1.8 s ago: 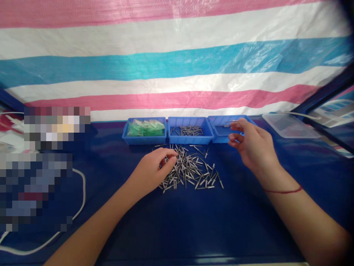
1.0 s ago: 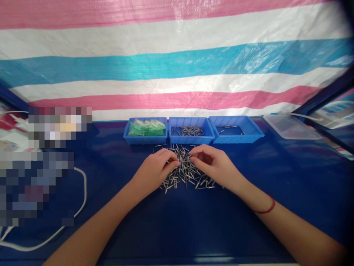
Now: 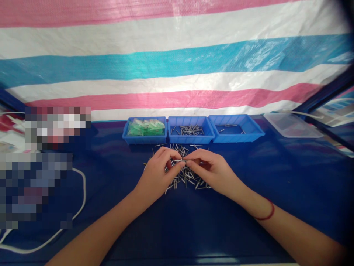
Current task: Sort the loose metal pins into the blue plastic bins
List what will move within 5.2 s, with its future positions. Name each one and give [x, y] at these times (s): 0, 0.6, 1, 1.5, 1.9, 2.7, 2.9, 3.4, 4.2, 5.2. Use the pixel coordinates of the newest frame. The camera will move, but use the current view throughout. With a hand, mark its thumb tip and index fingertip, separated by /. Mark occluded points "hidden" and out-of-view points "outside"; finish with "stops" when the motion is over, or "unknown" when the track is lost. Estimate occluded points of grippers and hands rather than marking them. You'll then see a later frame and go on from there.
silver metal pin: hidden hidden hidden [182, 164] [185, 163] [190, 159] [192, 152] hidden hidden hidden
silver metal pin: hidden hidden hidden hidden hidden hidden hidden [143, 180] [184, 163] [183, 160]
left hand: [182, 164]/[180, 162] [182, 186]/[176, 179] [178, 179]/[175, 179] [178, 167]/[177, 171] [185, 166]/[183, 166] [179, 164]/[180, 164] [178, 164]/[176, 159] [141, 181]/[133, 180] [184, 165]/[183, 171] [181, 168]/[179, 162]
right hand: [187, 164]/[183, 164] [233, 126]/[225, 129] [209, 140]/[205, 145] [187, 171]/[180, 167] [185, 171]/[185, 175] [192, 162]/[190, 163] [199, 149]/[198, 158] [230, 125]/[225, 129] [187, 165]/[183, 163] [190, 163]/[185, 165]

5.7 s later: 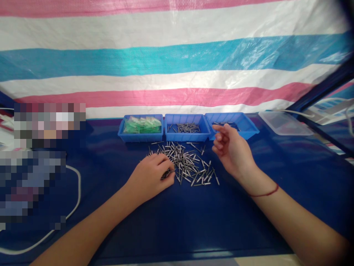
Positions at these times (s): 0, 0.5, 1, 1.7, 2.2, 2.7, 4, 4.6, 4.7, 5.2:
silver metal pin: hidden [180, 161] [181, 167] [180, 165] [194, 135] hidden hidden hidden hidden hidden
silver metal pin: hidden hidden hidden hidden hidden hidden [179, 161] [184, 164] [196, 150] hidden
left hand: [172, 172]/[172, 172] [177, 167]/[178, 167] [181, 169]/[171, 166] [182, 171]/[179, 169] [181, 173]/[177, 155] [185, 191]/[180, 178] [176, 164]/[176, 163] [179, 168]/[181, 167] [177, 166]/[179, 161] [166, 172]/[169, 168]
right hand: [224, 124]/[215, 127] [185, 161]/[181, 161] [182, 168]/[177, 169] [186, 167]/[179, 164] [199, 145]/[193, 148] [214, 130]/[206, 139] [181, 167]/[179, 169] [188, 160]/[195, 170] [200, 146]/[203, 159] [225, 123]/[218, 129]

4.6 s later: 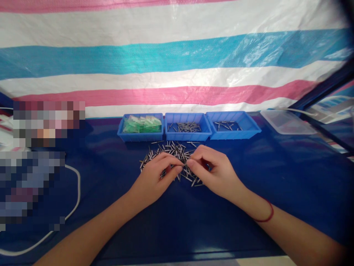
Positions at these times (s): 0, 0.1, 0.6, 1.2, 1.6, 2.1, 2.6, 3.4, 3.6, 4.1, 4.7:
silver metal pin: [185, 164] [197, 150] hidden hidden hidden hidden hidden hidden hidden hidden hidden
silver metal pin: hidden hidden hidden [177, 163] [180, 162] [183, 152] hidden hidden hidden hidden hidden
silver metal pin: hidden hidden hidden hidden hidden hidden hidden [165, 159] [174, 160] [181, 164] [197, 132]
left hand: [179, 168]/[181, 167] [177, 166]/[179, 160] [166, 172]/[169, 168] [176, 166]/[175, 166] [180, 167]/[180, 165] [176, 165]/[175, 158] [155, 159]/[160, 158] [164, 162]/[165, 161] [170, 162]/[173, 160] [180, 168]/[180, 169] [172, 163]/[171, 156]
right hand: [189, 160]/[196, 170] [201, 146]/[204, 159] [226, 122]/[219, 129] [181, 165]/[182, 164] [183, 165]/[181, 164] [189, 154]/[184, 155] [226, 122]/[216, 127] [183, 165]/[180, 165] [180, 167]/[178, 164] [184, 165]/[181, 165] [203, 140]/[198, 145]

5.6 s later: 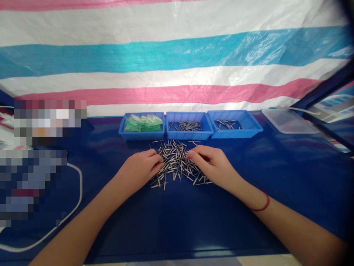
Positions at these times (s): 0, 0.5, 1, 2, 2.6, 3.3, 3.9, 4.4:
silver metal pin: hidden hidden hidden [179, 160] [195, 149] hidden hidden hidden
left hand: [162, 164]/[161, 167] [164, 165]/[161, 166] [166, 167]/[165, 167] [176, 163]/[175, 162] [177, 168]/[177, 159] [166, 168]/[164, 166] [165, 166]/[164, 167] [178, 167]/[181, 166]
right hand: [189, 153]/[190, 163] [183, 166]/[184, 173] [182, 168]/[182, 171] [183, 165]/[182, 166] [199, 147]/[200, 160] [214, 128]/[208, 133] [190, 154]/[188, 159] [183, 164]/[180, 164]

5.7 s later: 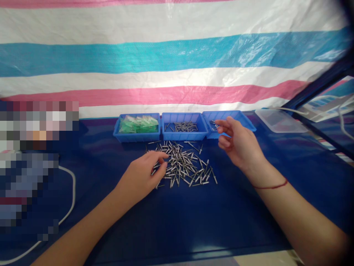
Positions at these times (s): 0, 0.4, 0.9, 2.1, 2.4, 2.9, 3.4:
silver metal pin: hidden hidden [168, 159] [185, 138] hidden hidden hidden
left hand: [165, 165]/[167, 160] [165, 170]/[163, 170] [165, 163]/[165, 165] [170, 165]/[170, 153] [170, 171]/[171, 166] [167, 171]/[166, 172] [165, 169]/[162, 171]
right hand: [225, 119]/[217, 124] [205, 133]/[199, 140] [182, 164]/[179, 162] [192, 145]/[190, 149] [228, 117]/[220, 124] [194, 143]/[191, 145] [185, 157]/[182, 159]

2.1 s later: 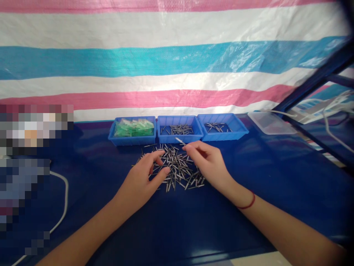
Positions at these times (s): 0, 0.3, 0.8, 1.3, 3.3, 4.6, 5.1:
left hand: [166, 169]/[166, 156] [166, 175]/[167, 169] [163, 175]/[162, 176] [161, 173]/[159, 175] [157, 178]/[154, 177] [167, 166]/[165, 165] [170, 169]/[169, 168]
right hand: [188, 148]/[185, 152] [221, 121]/[214, 127] [190, 147]/[187, 149] [181, 160]/[178, 162] unknown

